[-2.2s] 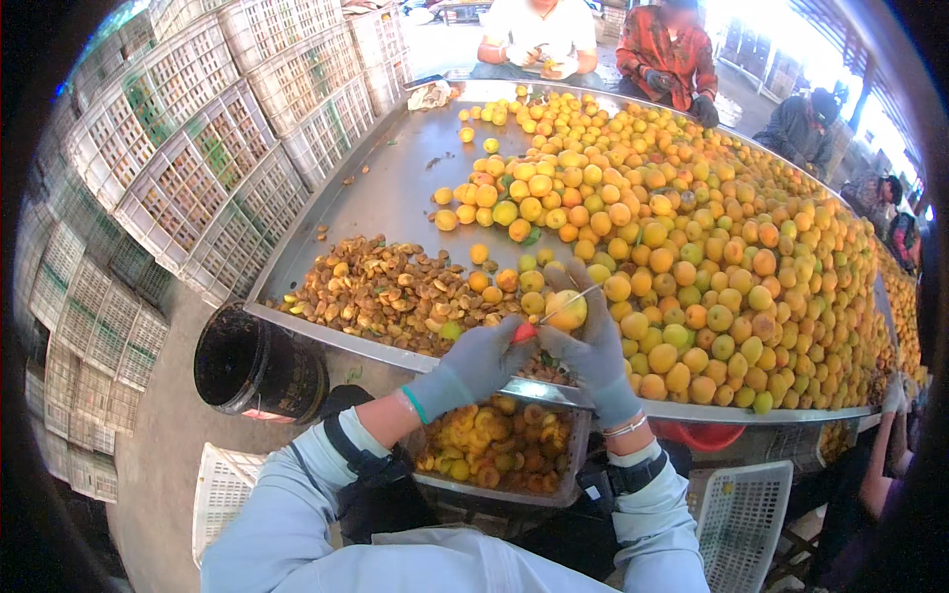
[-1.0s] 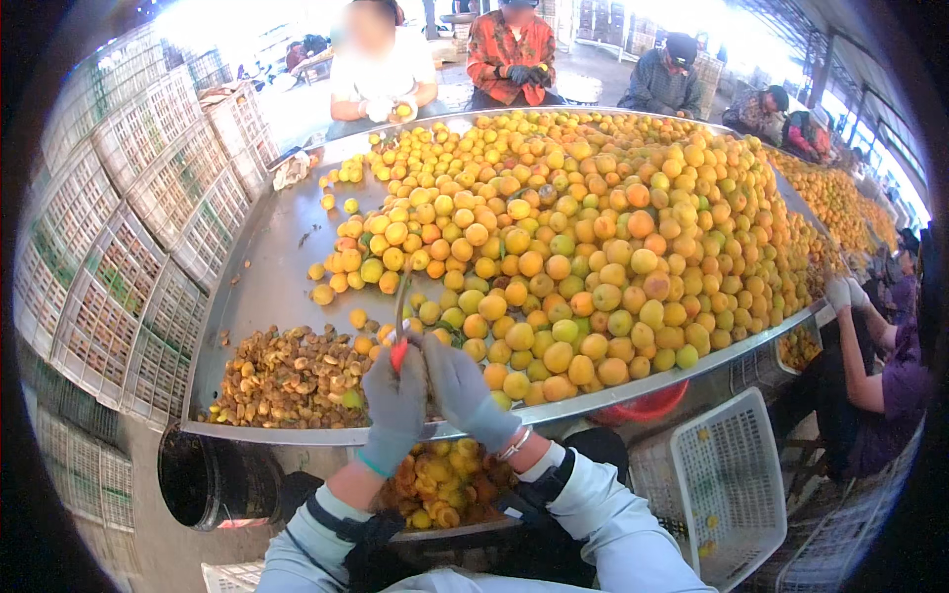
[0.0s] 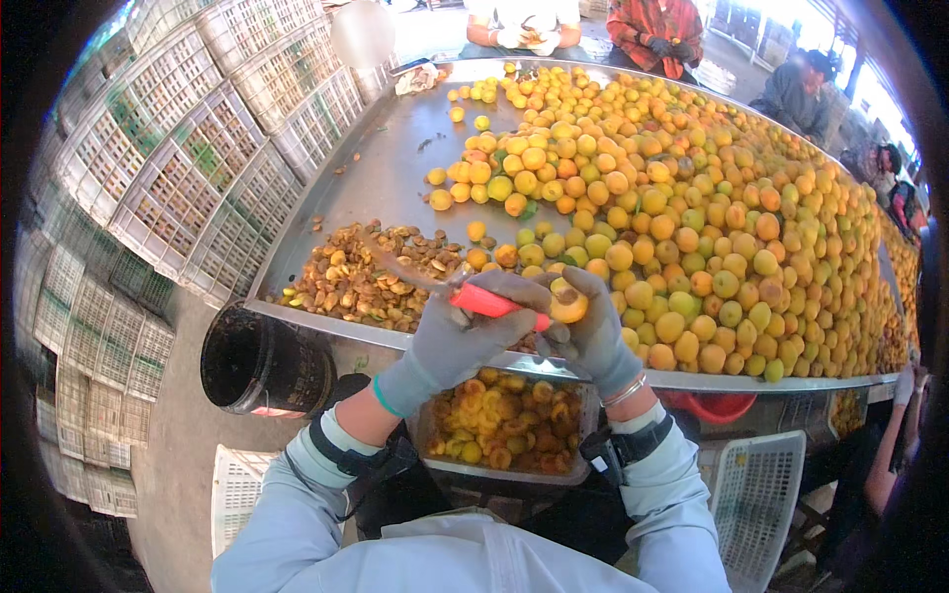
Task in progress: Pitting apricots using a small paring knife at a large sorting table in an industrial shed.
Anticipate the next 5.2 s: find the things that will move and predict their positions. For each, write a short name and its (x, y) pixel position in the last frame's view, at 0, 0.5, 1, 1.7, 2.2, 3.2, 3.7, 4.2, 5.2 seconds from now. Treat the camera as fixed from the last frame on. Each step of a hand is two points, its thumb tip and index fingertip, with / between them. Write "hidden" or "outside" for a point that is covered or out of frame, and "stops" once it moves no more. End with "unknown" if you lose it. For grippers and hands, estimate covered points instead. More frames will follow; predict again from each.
red-handled paring knife: (460, 294) (468, 285) (470, 306) (410, 261) (419, 286) (543, 311) (525, 306) (519, 316) (497, 298)
yellow apricot: (568, 301) (556, 319) (560, 291) (482, 397) hidden hidden hidden hidden hidden
yellow-orange apricot: hidden hidden hidden hidden hidden (580, 269) (552, 283) (545, 290) (497, 308)
left hand: (528, 322)/(540, 300) (528, 321)/(536, 303) (539, 308)/(541, 291) (458, 264)/(459, 256) (470, 305)/(473, 306) (547, 334)/(537, 333) (523, 327)/(510, 320) (523, 335)/(505, 329) (521, 315)/(511, 284)
right hand: (579, 273)/(540, 288) (559, 290)/(543, 316) (566, 267)/(534, 274) (465, 405)/(471, 364) (615, 276)/(619, 247) (643, 239)/(561, 250) (586, 260)/(526, 273) (537, 300)/(524, 275) (514, 290)/(494, 283)

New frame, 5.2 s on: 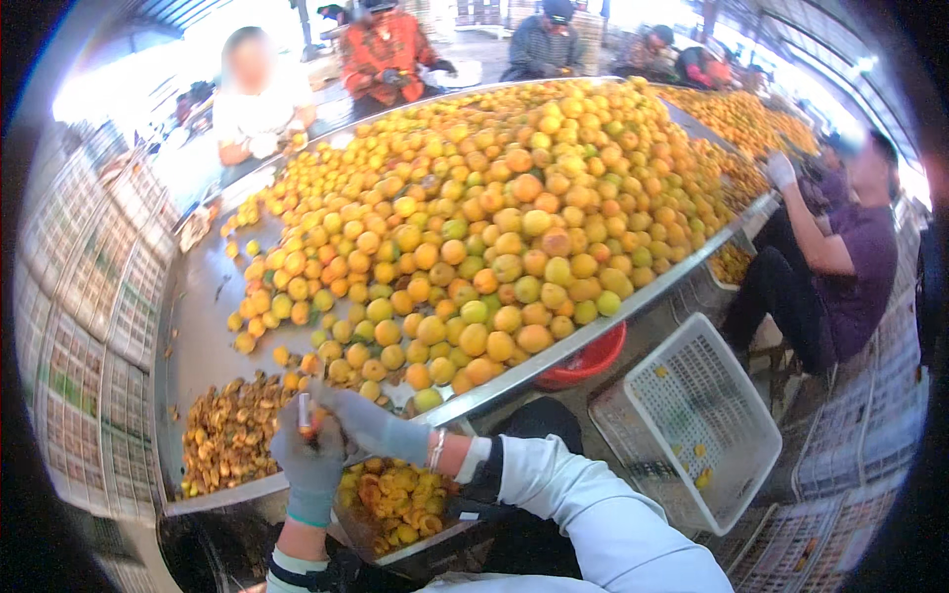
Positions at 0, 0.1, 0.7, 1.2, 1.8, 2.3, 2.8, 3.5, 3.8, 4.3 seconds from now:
red-handled paring knife: (305, 414) (290, 400) (289, 381) (209, 406) (270, 454) (254, 427) (255, 393) (258, 434) (287, 406) (337, 395)
yellow-orange apricot: (314, 420) (319, 415) (355, 381) (336, 385) (351, 397) (346, 390) (332, 414) hidden hidden hidden
yellow apricot: hidden hidden hidden hidden hidden hidden hidden hidden (366, 328) (346, 349)
left hand: (331, 416)/(311, 395) (311, 401)/(304, 389) (286, 375)/(328, 380) (234, 403)/(263, 381) (322, 437)/(317, 422) (293, 408)/(293, 394) (275, 372)/(275, 367) (291, 420)/(288, 411) (312, 426)/(319, 430) (350, 412)/(341, 414)
right hand: (317, 397)/(305, 399) (300, 398)/(289, 385) (352, 359)/(322, 367) (343, 360)/(316, 357) (340, 371)/(323, 388) (342, 363)/(325, 376) (328, 386)/(313, 391) (430, 336)/(428, 316) (378, 314)/(363, 305) (366, 290)/(327, 329)

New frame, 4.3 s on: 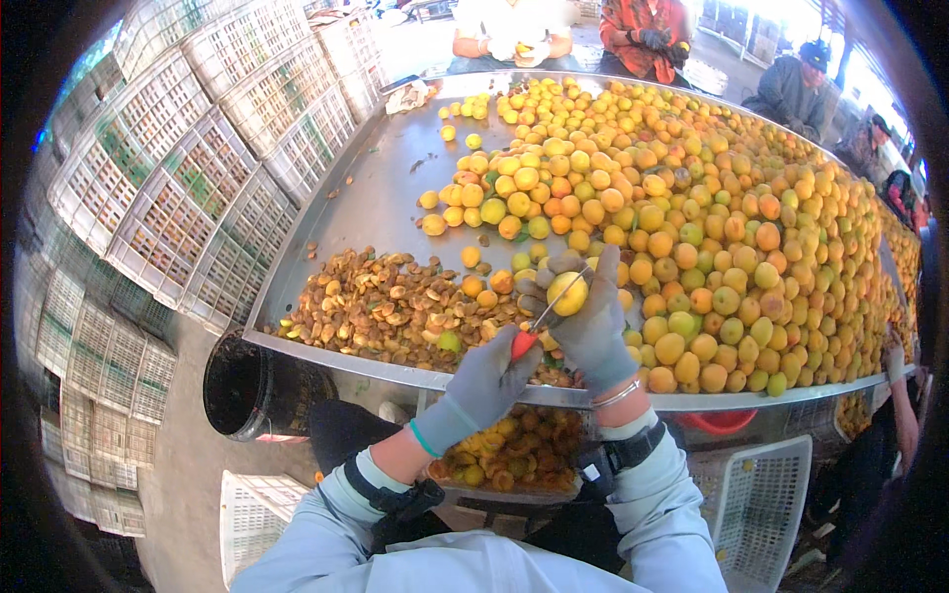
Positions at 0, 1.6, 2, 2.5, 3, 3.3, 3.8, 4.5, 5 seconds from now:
red-handled paring knife: (531, 331) (506, 322) (490, 316) (504, 275) (470, 336) (399, 293) (439, 337) (414, 293) (397, 280)
yellow apricot: (568, 294) (531, 297) (533, 298) (528, 310) (554, 299) (544, 310) (527, 334) (503, 320) hidden
left hand: (536, 354)/(522, 350) (504, 346)/(491, 324) (498, 337)/(486, 329) (515, 288)/(522, 291) (483, 355)/(486, 356) (447, 304)/(476, 302) (498, 352)/(506, 334) (456, 287)/(468, 284) (437, 272)/(440, 263)
right hand: (618, 250)/(562, 265) (521, 310)/(527, 271) (523, 313)/(530, 282) (531, 295)/(526, 288) (589, 289)/(553, 270) (554, 289)/(522, 296) (525, 309)/(512, 315) (516, 297)/(489, 317) (484, 365)/(498, 337)

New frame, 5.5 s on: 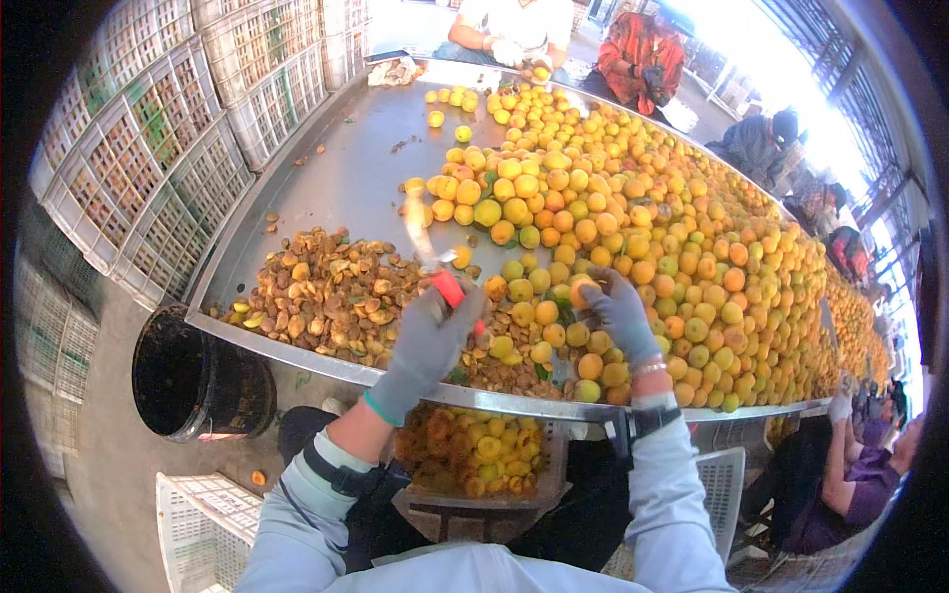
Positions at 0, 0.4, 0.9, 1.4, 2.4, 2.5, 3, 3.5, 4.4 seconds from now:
red-handled paring knife: (437, 273) (522, 320) (524, 329) (522, 334) (513, 342) (514, 341) (508, 339) (512, 319) (470, 303)
yellow-orange apricot: (583, 292) (566, 293) (562, 301) (569, 304) (554, 321) (556, 319) (549, 318) (523, 333) (472, 361)
left hand: (479, 299)/(481, 307) (527, 344)/(515, 337) (520, 351)/(509, 338) (513, 353)/(505, 342) (507, 360)/(498, 347) (509, 358)/(500, 344) (503, 364)/(495, 342) (534, 337)/(517, 318) (468, 343)/(485, 337)
right hand: (576, 293)/(583, 284) (544, 296)/(562, 270) (585, 286)/(565, 273) (571, 301)/(559, 278) (539, 329)/(541, 287) (547, 325)/(549, 285) (533, 329)/(546, 290) (513, 343)/(512, 318) (482, 419)/(470, 398)

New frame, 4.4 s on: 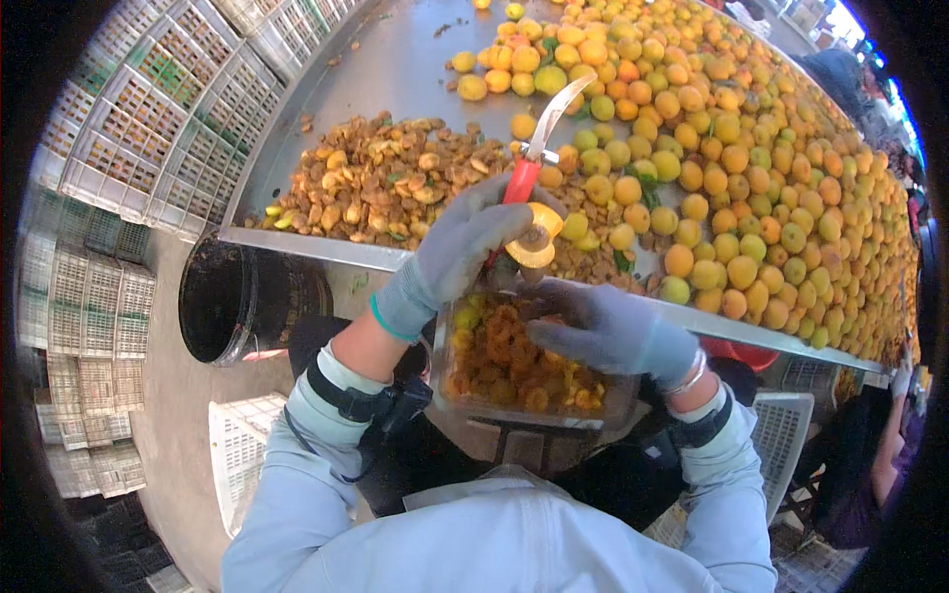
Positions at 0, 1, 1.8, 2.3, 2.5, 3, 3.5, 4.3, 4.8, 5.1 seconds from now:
red-handled paring knife: (529, 163) (499, 206) (509, 172) (461, 144) (456, 146) (481, 147) (594, 214) (596, 230) (586, 228) (586, 238)
yellow-orange apricot: (534, 237) (621, 212) (618, 187) hidden hidden hidden hidden hidden hidden hidden
orange apricot: (679, 261) (679, 261) (679, 261) (679, 261) (679, 261) (668, 241) (646, 189) (653, 180) (641, 198) (652, 207)
left hand: (527, 211)/(551, 209) (579, 214)/(590, 191) (584, 171)/(591, 160) (514, 129)/(516, 121) (518, 144)/(521, 133) (531, 175)/(533, 183) (599, 246)/(591, 243) (593, 254)/(577, 244) (582, 254)/(566, 233) (579, 267)/(567, 244)
right hand: (545, 315)/(533, 289) (584, 235)/(609, 182) (628, 163)/(616, 150) (576, 242)/(562, 214) (499, 367)/(492, 336) (654, 258)/(682, 235) (626, 186)/(628, 160) (718, 179)/(637, 154) (659, 186)/(594, 179) (624, 222)/(633, 172)

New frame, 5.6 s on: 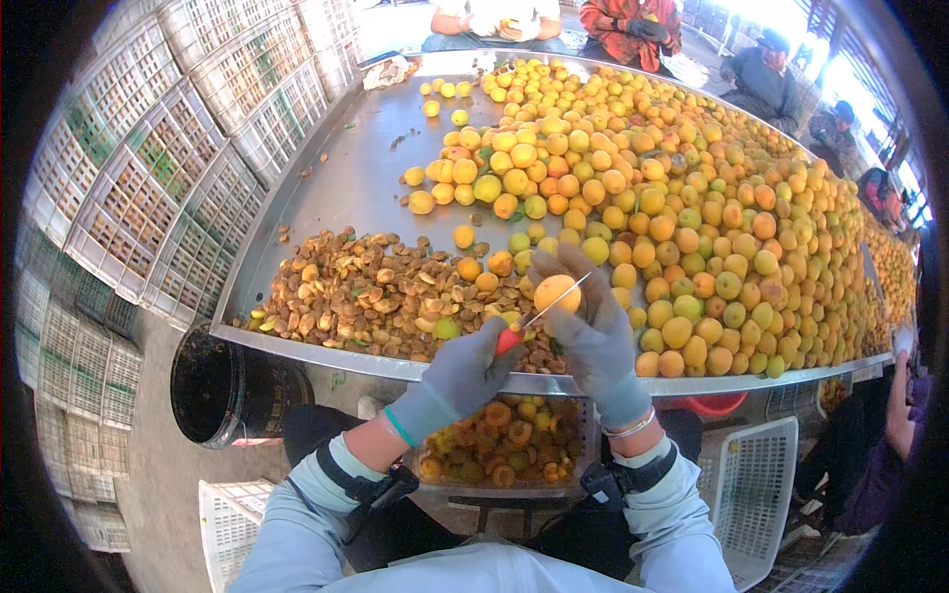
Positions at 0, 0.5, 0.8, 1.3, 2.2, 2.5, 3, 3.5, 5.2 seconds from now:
red-handled paring knife: (517, 332) (512, 327) (511, 331) (508, 328) (524, 312) (520, 302) (483, 259) (405, 276) (424, 259)
orange apricot: (558, 296) (548, 297) (548, 300) (535, 309) (544, 311) (528, 307) (546, 326) (540, 312) (532, 324)
left hand: (515, 355)/(503, 336) (507, 352)/(495, 333) (502, 357)/(490, 341) (505, 359)/(502, 337) (522, 337)/(516, 283) (545, 325)/(529, 297) (496, 274)/(534, 281) (458, 269)/(487, 268) (462, 252)/(463, 245)
right hand: (557, 303)/(555, 261) (573, 291)/(550, 261) (545, 297)/(540, 268) (529, 313)/(529, 280) (536, 334)/(546, 279) (538, 323)/(536, 274) (543, 324)/(549, 275) (539, 307)/(523, 280) (507, 332)/(497, 308)

